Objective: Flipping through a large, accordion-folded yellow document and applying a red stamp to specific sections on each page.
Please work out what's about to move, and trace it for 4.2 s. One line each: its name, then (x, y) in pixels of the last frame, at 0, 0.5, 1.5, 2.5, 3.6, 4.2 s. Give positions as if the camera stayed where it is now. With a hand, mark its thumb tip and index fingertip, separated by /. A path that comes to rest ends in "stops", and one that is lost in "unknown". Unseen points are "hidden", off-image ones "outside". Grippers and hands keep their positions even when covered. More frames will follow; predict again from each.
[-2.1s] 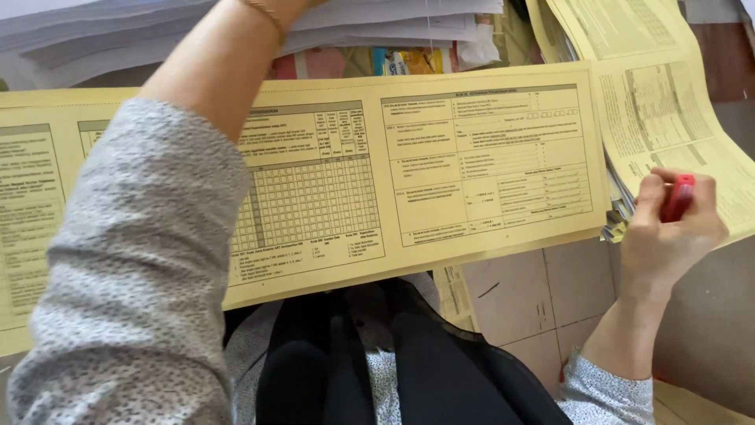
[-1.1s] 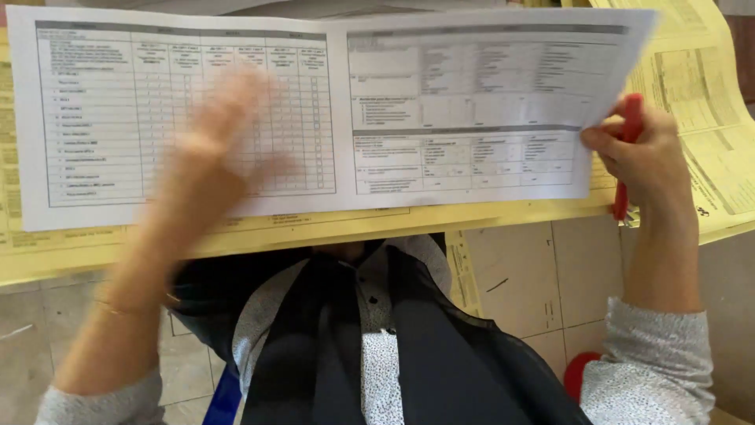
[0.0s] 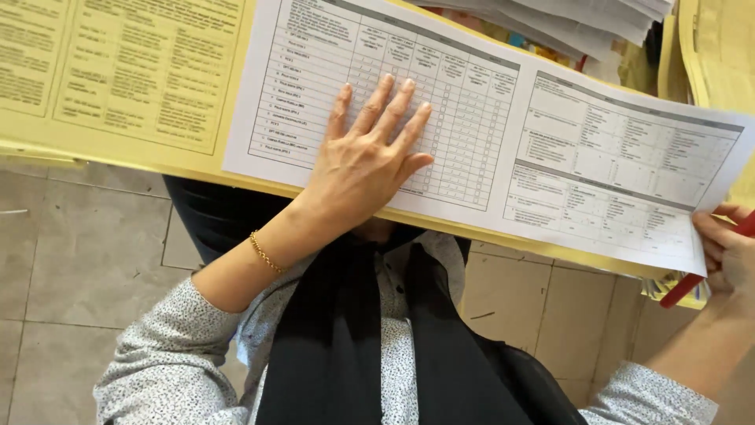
red pen-shaped tool: (710, 260) (703, 258) (718, 245) (695, 228) (710, 235) (565, 176)
white printed form sheet: (501, 136) (500, 136) (498, 131) (490, 138) (470, 134) (294, 164)
yellow form booklet sheets: (472, 234) (472, 234) (472, 234) (688, 178) (661, 180) (427, 99)
left hand: (432, 160)/(427, 105) (430, 158)/(426, 105) (427, 159)/(426, 107) (655, 185)/(647, 180) (615, 176)/(606, 187) (308, 63)/(320, 54)
right hand: (693, 215)/(714, 211) (694, 215)/(711, 214) (682, 211)/(702, 219) (655, 204)/(676, 171) (687, 215)/(700, 188) (524, 176)/(544, 121)

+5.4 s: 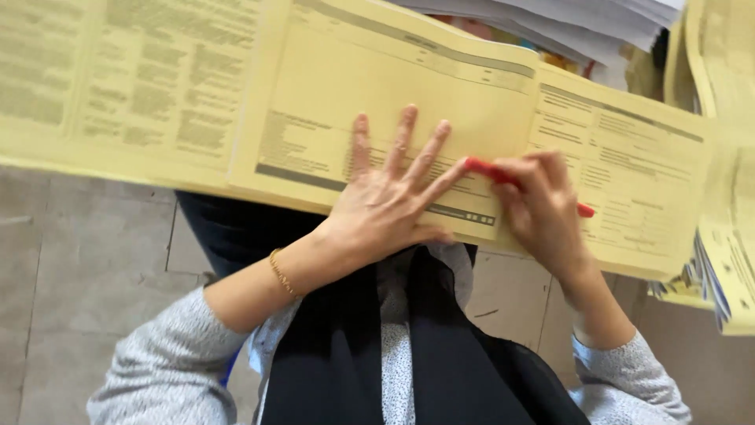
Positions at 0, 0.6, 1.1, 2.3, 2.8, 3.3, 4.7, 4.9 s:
red pen-shaped tool: (525, 187) (575, 97) (561, 139) (697, 260) (667, 250) (683, 229) hidden (723, 264)
white printed form sheet: hidden hidden hidden hidden hidden outside (509, 138) (504, 145)
yellow form booklet sheets: (389, 118) (380, 110) (383, 111) (731, 287) stops
left hand: (453, 245)/(473, 156) (452, 246)/(471, 159) (461, 232)/(481, 149) unknown
right hand: (492, 186)/(495, 165) (544, 74)/(540, 68) (523, 120)/(523, 122) (691, 235)/(701, 227) (652, 211)/(659, 207) (669, 216)/(665, 214) unknown

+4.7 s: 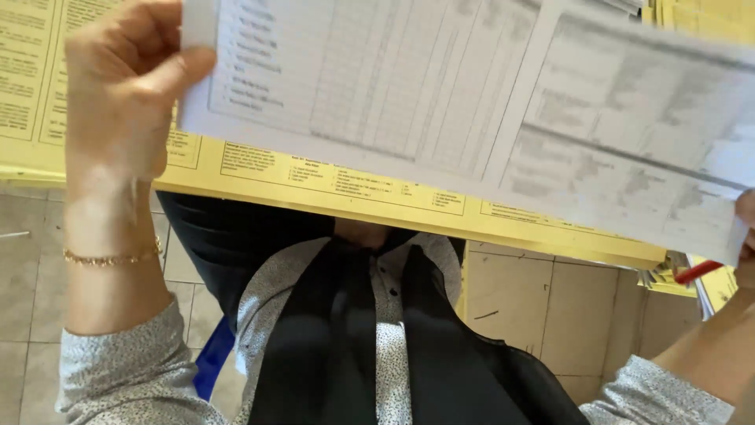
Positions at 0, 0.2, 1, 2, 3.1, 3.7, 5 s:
red pen-shaped tool: hidden (725, 254) (711, 268) (713, 258) (715, 247) (727, 223) (729, 228)
white printed form sheet: (495, 100) (496, 124) (500, 135) (503, 133) (498, 132) (495, 128) (482, 133)
yellow form booklet sheets: (401, 198) (401, 198) (401, 198) (401, 198) (401, 198) (401, 198) (704, 175)
left hand: (216, 50)/(222, 17) (236, 90)/(225, 30) (386, 141)/(389, 85) (431, 162)/(429, 109) (430, 163)/(427, 111) (403, 167)/(448, 130) (664, 189)/(656, 188)

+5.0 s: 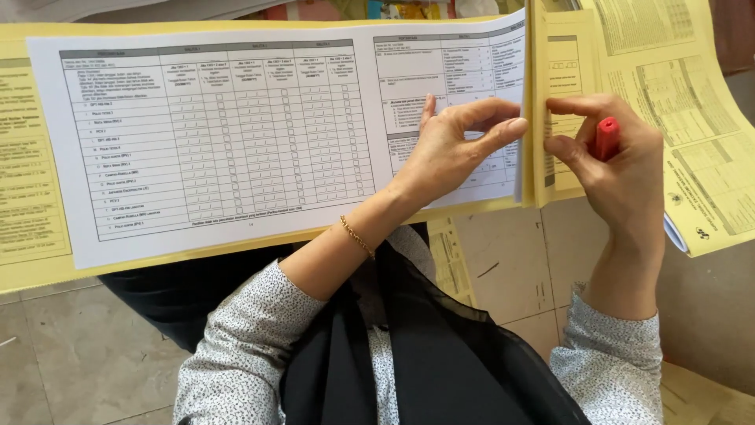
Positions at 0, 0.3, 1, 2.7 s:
red pen-shaped tool: (606, 138) (685, 130) (401, 140) (420, 49)
white printed form sheet: (348, 130) (342, 128) (76, 175) hidden
yellow form booklet sheets: (537, 106) (517, 111) (205, 153) (197, 131)
left hand: (524, 126)/(529, 122) (491, 124)/(484, 140) (89, 162)/(77, 131) (346, 230)/(318, 145)
right hand: (542, 137)/(555, 104) (640, 136)/(633, 106) (374, 158)/(360, 102) (374, 37)/(373, 30)

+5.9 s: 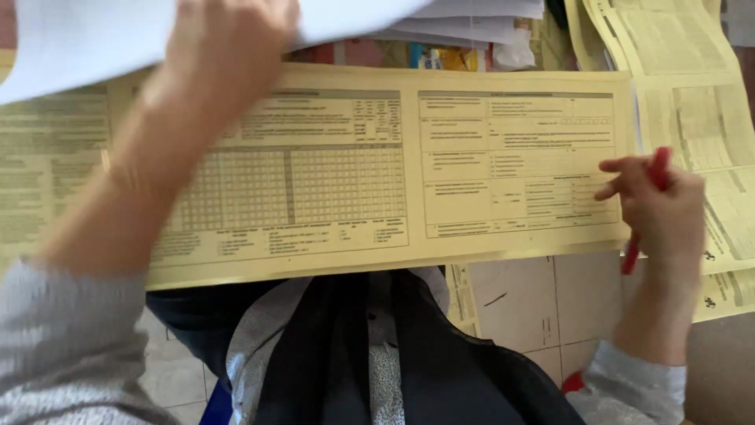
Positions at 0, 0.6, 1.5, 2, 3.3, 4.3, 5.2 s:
red pen-shaped tool: (645, 209) (650, 179) (645, 195) (658, 188) (667, 169) (554, 166) (561, 169)
white printed form sheet: (177, 29) (384, 123) (404, 127) (413, 126) (400, 132) (332, 134) (335, 137)
yellow form booklet sheets: (407, 171) (407, 171) (407, 171) (407, 171) (415, 234) (487, 122) (504, 128)
left hand: (254, 47)/(264, 72) (328, 191)/(340, 164) (375, 240)/(355, 171) (374, 241)/(353, 171) (420, 191)/(424, 147) (452, 113)/(461, 122) (472, 114)/(493, 122)
right hand: (621, 162)/(607, 178) (614, 152)/(626, 144) (617, 156)/(626, 150) (625, 154)/(636, 144) (627, 176)/(630, 158) (503, 175)/(523, 120) (516, 180)/(537, 127)

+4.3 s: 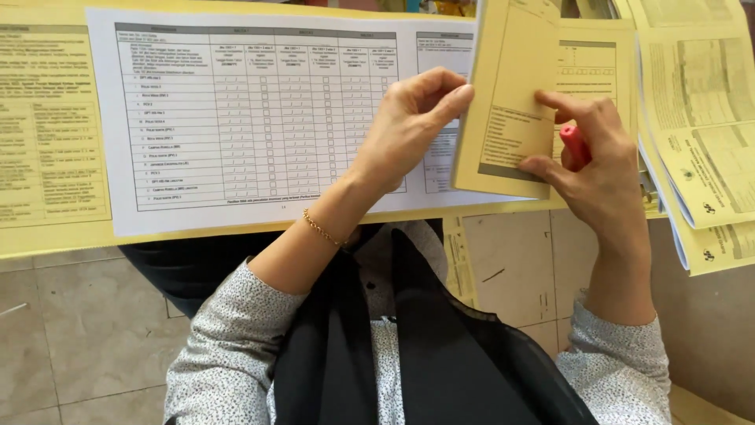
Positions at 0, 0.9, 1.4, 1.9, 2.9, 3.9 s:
red pen-shaped tool: (574, 146) (582, 150) (581, 150) (568, 155) (542, 164) (421, 139)
white printed form sheet: (342, 116) (346, 119) (346, 120) (329, 119) (362, 120) (133, 201)
yellow form booklet sheets: (507, 100) (527, 106) (528, 107) (490, 107) (518, 92) (301, 120)
left hand: (471, 91)/(479, 101) (495, 91)/(514, 100) (497, 92)/(521, 100) (443, 103)/(445, 118) (495, 125)/(493, 118) (139, 103)/(131, 106)
right hand: (520, 157)/(543, 99) (534, 162)/(557, 105) (534, 164)/(558, 105) unknown

